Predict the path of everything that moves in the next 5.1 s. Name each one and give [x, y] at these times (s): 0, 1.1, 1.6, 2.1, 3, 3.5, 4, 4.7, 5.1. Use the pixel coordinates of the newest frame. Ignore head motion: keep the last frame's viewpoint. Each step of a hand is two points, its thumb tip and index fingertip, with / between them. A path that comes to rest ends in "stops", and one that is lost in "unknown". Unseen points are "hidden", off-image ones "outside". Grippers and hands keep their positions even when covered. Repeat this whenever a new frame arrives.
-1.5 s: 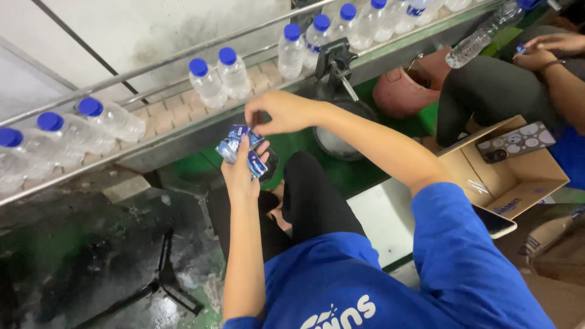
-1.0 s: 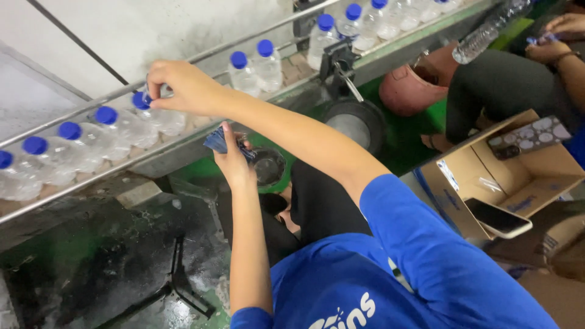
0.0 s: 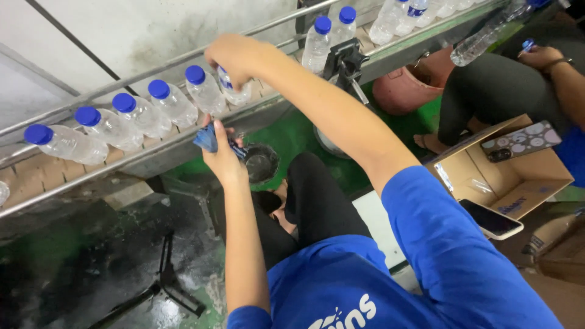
stack of blue label sleeves: [216, 142] [225, 143] [214, 134] [218, 138] [213, 142] [269, 193] [262, 188] [273, 202] [271, 212]
blue label sleeve: [226, 80] outside outside outside outside outside outside outside hidden
blue label sleeve: hidden [225, 119] [227, 63] [271, 67] outside stops
blue label sleeve: hidden hidden hidden hidden hidden hidden [291, 133] [290, 37] [458, 17]
left hand: [216, 122]/[209, 115] [223, 122]/[233, 131] [222, 126]/[209, 118] [224, 130]/[208, 117] [234, 147]/[212, 120] [287, 185]/[279, 186] [277, 173]/[271, 175] [289, 191]/[289, 191] [284, 205]/[284, 198]
right hand: [239, 94]/[219, 70] [225, 112]/[221, 114] [229, 74]/[224, 55] [278, 77]/[261, 48] [257, 113]/[255, 112] [282, 196]/[278, 179] [273, 155]/[270, 146] [280, 69]/[273, 37] [312, 30]/[318, 19]

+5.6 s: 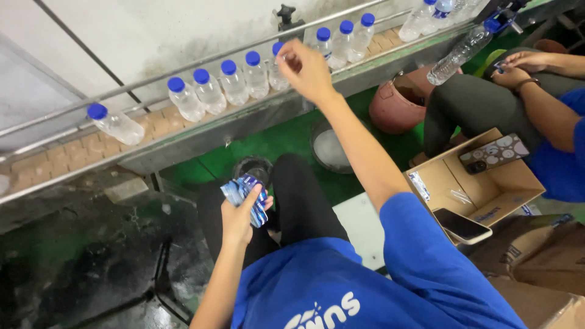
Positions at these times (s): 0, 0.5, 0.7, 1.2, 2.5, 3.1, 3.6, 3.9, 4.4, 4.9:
stack of blue label sleeves: [247, 196] [242, 176] [239, 174] [236, 177] [248, 170] [230, 172] [248, 196] [249, 197] [244, 197] [246, 202]
blue label sleeve: hidden [242, 151] [233, 107] [265, 52] outside stops
blue label sleeve: hidden hidden hidden hidden hidden [147, 108] [161, 75] [189, 79] [328, 10] [328, 10]
left hand: [259, 185]/[256, 186] [254, 169]/[251, 170] [251, 163]/[250, 165] [240, 161]/[247, 165] [269, 168]/[267, 167] [238, 159]/[240, 166] [257, 184]/[256, 191] [257, 189]/[257, 187] [254, 190]/[255, 189] [251, 187]/[254, 192]
right hand: [279, 60]/[279, 59] [257, 167]/[254, 165] [257, 122]/[256, 120] [275, 68]/[270, 51] [252, 211]/[239, 145] [221, 151]/[224, 142] [208, 98]/[196, 80] [229, 102]/[208, 71] [249, 191]/[248, 178] [224, 150]/[227, 147]

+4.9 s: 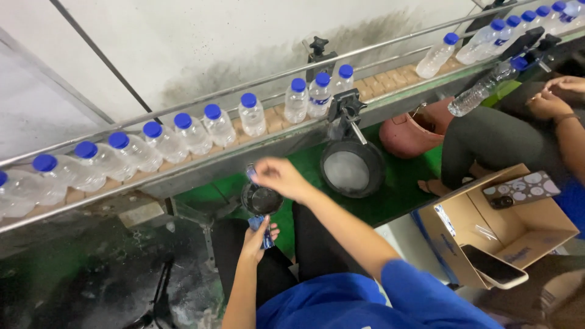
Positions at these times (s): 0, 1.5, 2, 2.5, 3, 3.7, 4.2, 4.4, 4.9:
blue label sleeve: [253, 174] [435, 73] stops
blue label sleeve: hidden hidden hidden [267, 132] [266, 100] [347, 104] stops
blue label sleeve: hidden hidden hidden hidden hidden hidden hidden [264, 222] [299, 95]
right hand: [251, 179]/[254, 176] [279, 110]/[272, 79] [272, 226]/[275, 215] [277, 133]/[281, 132] [280, 103]/[276, 83] [269, 230]/[269, 207] [270, 218]/[272, 207] [271, 219]/[272, 215] [304, 89]/[311, 89]

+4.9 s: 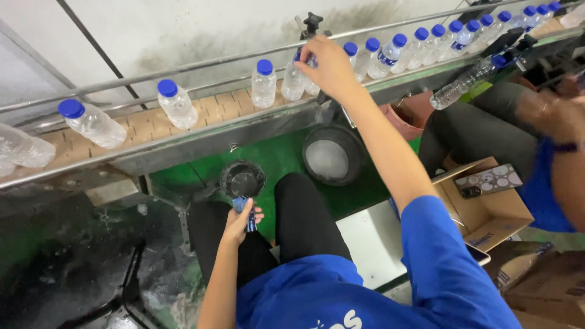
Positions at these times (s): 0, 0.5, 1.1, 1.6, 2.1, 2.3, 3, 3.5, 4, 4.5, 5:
stack of blue label sleeves: [245, 211] [245, 211] [246, 211] [243, 208] [252, 208] [259, 213] [285, 271] [279, 259] [246, 210] stops
blue label sleeve: [303, 58] [318, 66] [457, 21] [457, 21] [457, 21] [457, 21] [457, 21] [457, 21] [457, 21] hidden hidden
blue label sleeve: hidden hidden hidden hidden [280, 183] [273, 108] [260, 63] [450, 24] stops
blue label sleeve: hidden hidden hidden hidden hidden hidden hidden hidden hidden [256, 191] [281, 56]
left hand: [252, 199]/[256, 204] [255, 200]/[256, 202] [258, 205]/[255, 207] [257, 206]/[251, 206] [265, 203]/[266, 205] [274, 208]/[274, 214] [285, 287]/[290, 281] [271, 272]/[278, 271] [255, 203]/[253, 199] [253, 200]/[254, 195] [257, 195]/[255, 197]
right hand: [297, 63]/[305, 64] [317, 79]/[314, 57] [262, 211]/[258, 202] [254, 205]/[253, 206] [271, 187]/[272, 185] [253, 130]/[256, 128] [255, 90]/[244, 73] [265, 158]/[259, 147] [260, 194]/[258, 188] [254, 189]/[254, 187] [275, 75]/[275, 51]

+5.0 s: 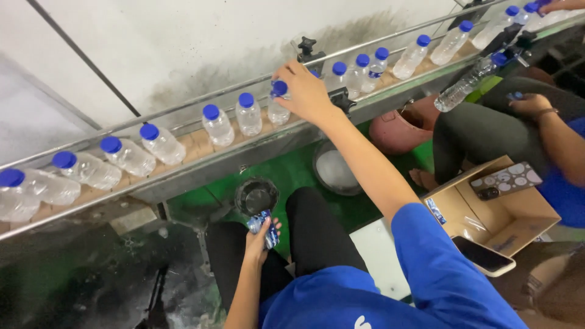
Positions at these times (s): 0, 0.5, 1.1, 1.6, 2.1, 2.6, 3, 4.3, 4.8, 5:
stack of blue label sleeves: [263, 228] [266, 226] [260, 232] [263, 231] [262, 232] [263, 232] [263, 232] [251, 203] [245, 200] [234, 186]
blue label sleeve: [277, 92] [305, 91] [352, 89] [352, 89] [352, 89] [352, 89] [352, 89] hidden hidden hidden
blue label sleeve: hidden hidden hidden [254, 167] [262, 111] [301, 107] [398, 81] stops
clear water bottle with blue cap: hidden hidden hidden hidden hidden hidden hidden [275, 189] [264, 185] [251, 167]
left hand: [270, 216]/[269, 217] [277, 223]/[272, 218] [268, 219]/[264, 221] [271, 216]/[271, 220] [270, 220]/[271, 221] [271, 221]/[272, 221] [275, 225]/[273, 224] [289, 220]/[268, 192] [264, 201]/[247, 183] [242, 189]/[231, 172]
right hand: [277, 102]/[275, 81] [307, 103]/[304, 74] [267, 219]/[266, 214] [265, 165]/[269, 159] [276, 104]/[269, 91] [303, 107]/[293, 96] unknown

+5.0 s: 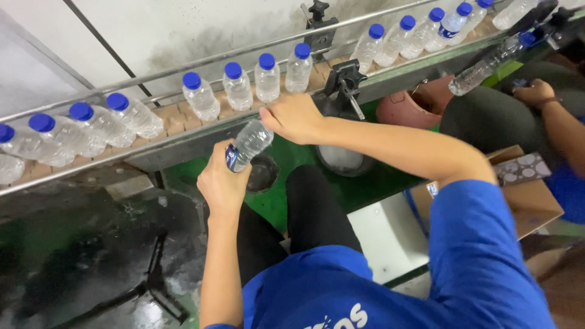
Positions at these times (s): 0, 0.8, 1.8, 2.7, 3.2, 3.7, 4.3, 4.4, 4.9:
stack of blue label sleeves: [234, 159] [235, 179] [258, 207] stops
clear water bottle with blue cap: [252, 141] [230, 97] hidden hidden hidden hidden hidden hidden hidden
blue label sleeve: hidden hidden [268, 184] [276, 78] [314, 73] [342, 66] [379, 57] [379, 57] hidden
blue label sleeve: hidden hidden hidden hidden hidden hidden [270, 172] [278, 122] [304, 58]
left hand: [243, 163]/[232, 145] [247, 166]/[245, 162] [266, 195]/[267, 200] [266, 197]/[269, 203] [271, 199]/[269, 201] [271, 202]/[265, 200] [265, 198]/[264, 202] [266, 198]/[266, 203] [268, 198]/[269, 201]
right hand: [258, 114]/[281, 124] [214, 82]/[218, 66] [266, 182]/[267, 179] [281, 85]/[269, 69] [316, 81]/[306, 56] [270, 205]/[270, 194] [272, 170]/[273, 167] [281, 128]/[284, 128] [302, 73]/[301, 54]

